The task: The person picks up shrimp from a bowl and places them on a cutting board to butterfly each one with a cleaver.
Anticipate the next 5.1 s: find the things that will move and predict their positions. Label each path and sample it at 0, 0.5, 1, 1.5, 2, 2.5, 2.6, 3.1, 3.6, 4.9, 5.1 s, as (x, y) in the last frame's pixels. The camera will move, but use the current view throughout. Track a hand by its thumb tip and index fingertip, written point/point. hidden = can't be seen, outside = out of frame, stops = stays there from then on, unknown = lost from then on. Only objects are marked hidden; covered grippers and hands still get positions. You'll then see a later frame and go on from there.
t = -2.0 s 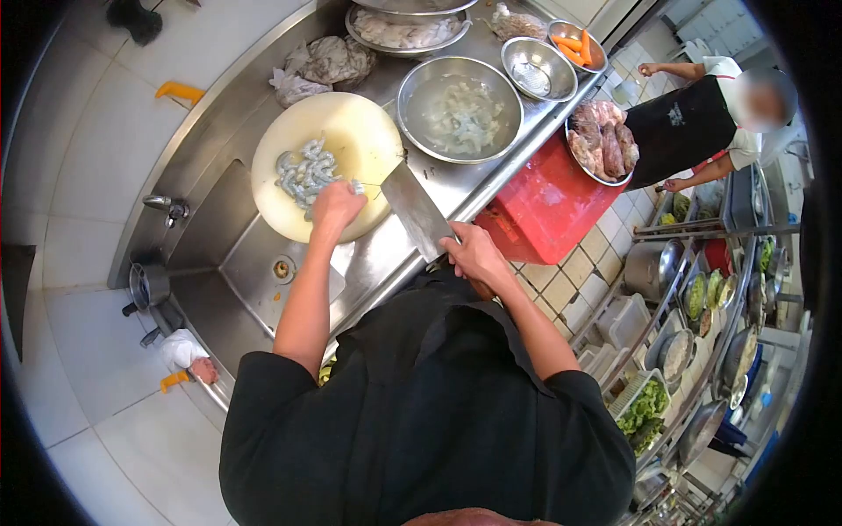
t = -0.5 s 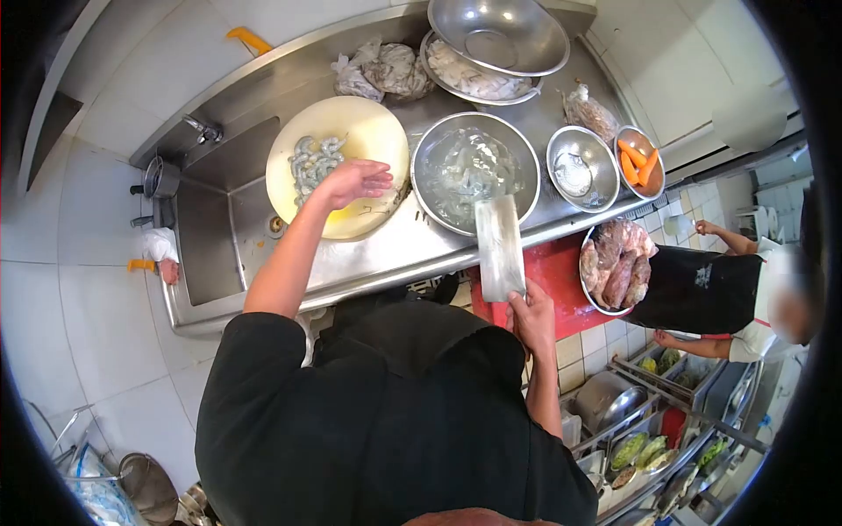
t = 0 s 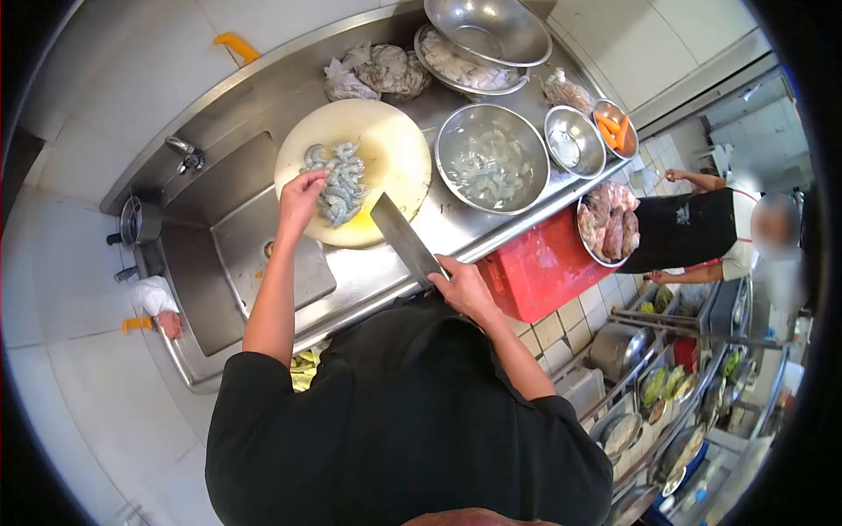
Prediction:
steel cleaver with wooden handle: (413, 250) (426, 240) (443, 231) (451, 222) (432, 227) (429, 231) (430, 236) (434, 267) (442, 248) (420, 247) (451, 234)
raw grey shrimp: hidden (358, 188) (371, 170) (392, 200) (394, 199) (394, 197) (393, 199) (390, 204) (391, 207) hidden hidden
raw grey shrimp: hidden hidden hidden hidden hidden hidden hidden hidden hidden (354, 146) (387, 181)
left hand: (323, 181)/(325, 175) (353, 194)/(357, 184) (366, 178)/(363, 175) (386, 210)/(383, 198) (390, 204)/(389, 196) (389, 202)/(389, 198) (389, 203)/(389, 200) (389, 207)/(386, 208) (387, 206)/(382, 207) (354, 148)/(347, 146) (391, 192)/(391, 185)
right hand: (434, 277)/(438, 258) (435, 276)/(445, 262) (450, 263)/(460, 247) (457, 253)/(464, 240) (442, 249)/(436, 248) (438, 253)/(433, 252) (440, 259)/(435, 257) (452, 288)/(445, 287) (452, 274)/(448, 267) (441, 275)/(445, 258) (463, 266)/(470, 253)

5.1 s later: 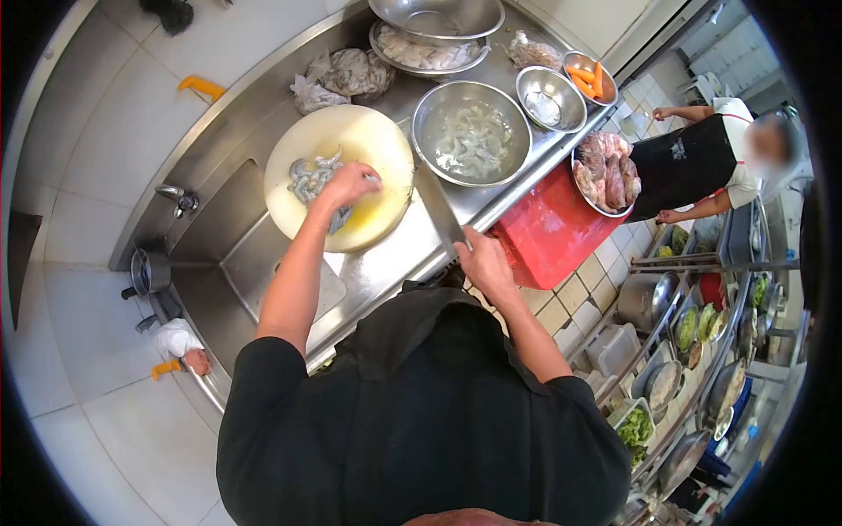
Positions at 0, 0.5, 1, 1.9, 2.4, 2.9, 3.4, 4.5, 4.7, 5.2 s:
steel cleaver with wooden handle: (442, 216) (430, 216) (420, 209) (432, 241) (433, 228) (435, 228) (440, 226) (426, 214) (424, 212) (433, 237)
raw grey shrimp: (371, 179) (386, 191) (385, 194) (381, 197) (382, 198) (363, 192) hidden hidden hidden hidden
left hand: (377, 188)/(376, 182) (380, 197)/(380, 192) (381, 196)/(380, 192) (379, 199)/(377, 200) (381, 200)/(377, 201) (367, 204)/(361, 206) (324, 165)/(323, 158) (384, 202)/(384, 198) stops
right hand: (460, 245)/(465, 230) (445, 235)/(440, 236) (433, 228)/(429, 229) (453, 261)/(448, 262) (451, 251)/(448, 245) (452, 252)/(449, 245) (460, 256)/(457, 246) (439, 234)/(437, 236) (436, 231)/(433, 233) (453, 256)/(447, 258)

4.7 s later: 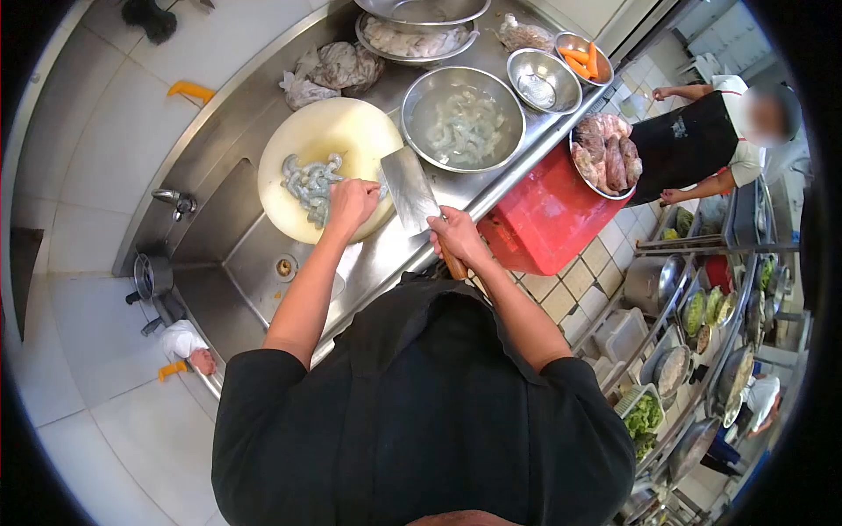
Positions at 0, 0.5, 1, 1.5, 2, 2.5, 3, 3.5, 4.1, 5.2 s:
steel cleaver with wooden handle: (416, 200) (425, 225) (427, 228) (425, 223) (426, 221) (429, 220) (414, 225) (433, 206) (416, 198) (424, 224)
raw grey shrimp: (383, 188) (379, 187) (375, 191) (376, 192) (378, 191) (367, 178) hidden hidden hidden hidden
raw grey shrimp: hidden hidden hidden hidden hidden hidden (341, 159) (376, 184) stops
left hand: (375, 192)/(376, 188) (376, 193)/(375, 188) (374, 194)/(373, 193) (375, 194)/(373, 193) (380, 204)/(373, 203) (377, 191)/(368, 186) (331, 161)/(335, 154) (380, 195)/(375, 188) (374, 189)/(376, 185) (375, 190)/(373, 189)
right hand: (429, 219)/(426, 221) (446, 243)/(441, 246) (449, 246)/(444, 247) (446, 244)/(441, 241) (448, 243)/(447, 238) (449, 243)/(447, 240) (439, 250)/(441, 232) (453, 232)/(454, 226) (430, 217)/(428, 221) (446, 245)/(441, 245)

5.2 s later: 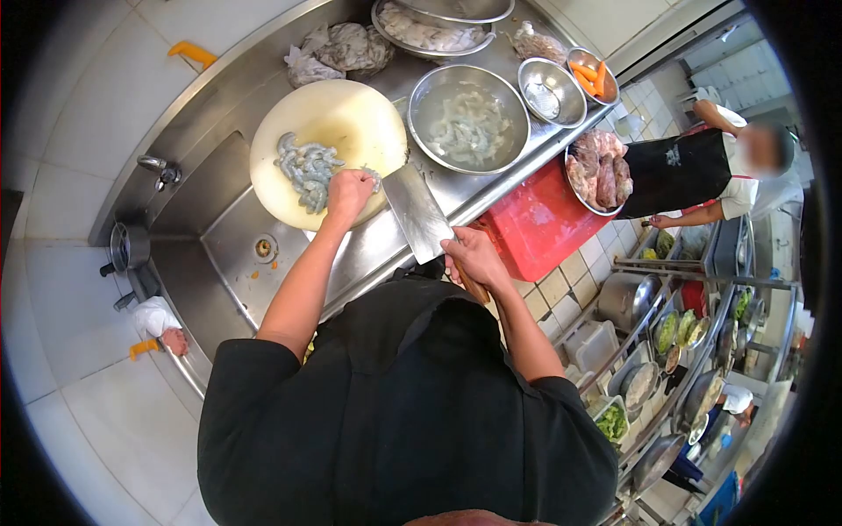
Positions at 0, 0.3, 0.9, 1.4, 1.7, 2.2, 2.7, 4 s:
steel cleaver with wooden handle: (422, 221) (427, 212) (427, 213) (427, 209) (419, 207) (423, 207) (411, 192) (423, 213)
raw grey shrimp: hidden hidden hidden (331, 153) (353, 151) (375, 174) stops
left hand: (373, 180)/(370, 178) (371, 180)/(369, 179) (365, 188)/(360, 187) (333, 158)/(321, 157) (356, 158)/(349, 153) (370, 180)/(371, 177) stops
right hand: (443, 245)/(437, 244) (446, 240)/(444, 236) (444, 238)/(441, 235) (445, 243)/(447, 230) (436, 236)/(443, 224) (440, 230)/(437, 231) (424, 214)/(423, 218) (442, 239)/(440, 237)

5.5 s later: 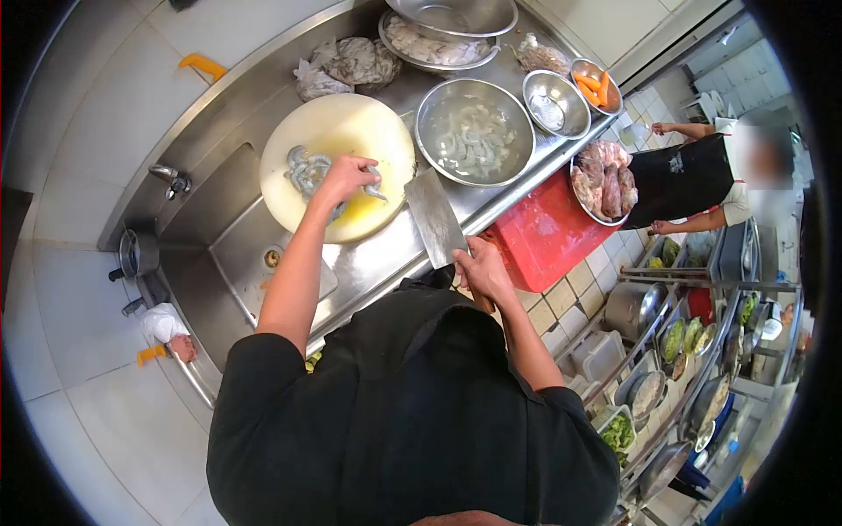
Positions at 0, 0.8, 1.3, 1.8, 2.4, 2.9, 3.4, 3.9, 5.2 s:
steel cleaver with wooden handle: (439, 226) (435, 223) (431, 221) (421, 203) (420, 210) (427, 231) (428, 222) (427, 225) (436, 217)
left hand: (377, 180)/(376, 167) (349, 202)/(348, 199) (369, 189)/(362, 183) (377, 187)/(377, 183) (376, 187)/(376, 182) (374, 189)/(374, 190) (373, 190)/(374, 191) (372, 205)/(364, 205) (379, 194)/(376, 190)
right hand: (455, 252)/(452, 251) (452, 249)/(448, 244) (448, 246)/(445, 244) (434, 223)/(431, 225) (435, 232)/(433, 234) (446, 254)/(442, 255) (445, 246)/(443, 244) (443, 248)/(441, 246) (451, 245)/(454, 243)

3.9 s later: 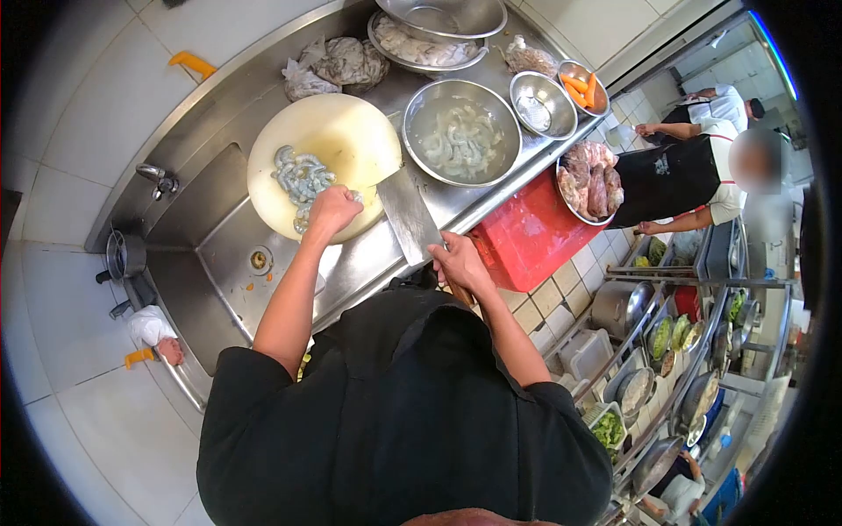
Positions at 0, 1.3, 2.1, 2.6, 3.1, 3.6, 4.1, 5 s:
steel cleaver with wooden handle: (414, 225) (423, 217) (406, 215) (412, 243) (415, 223) (417, 223) (429, 222) (427, 215)
left hand: (359, 205)/(351, 205) (366, 194)/(363, 190) (363, 192)/(363, 187) (362, 194)/(361, 191) (362, 195)/(360, 192) (359, 203)/(353, 202) (347, 205)/(341, 195) (371, 203)/(365, 195)
right hand: (430, 248)/(428, 246) (438, 245)/(441, 243) (419, 234)/(418, 239) (435, 261)/(431, 263) (433, 248)/(433, 245) (434, 247)/(435, 243) (443, 249)/(441, 244) (443, 244)/(443, 236)

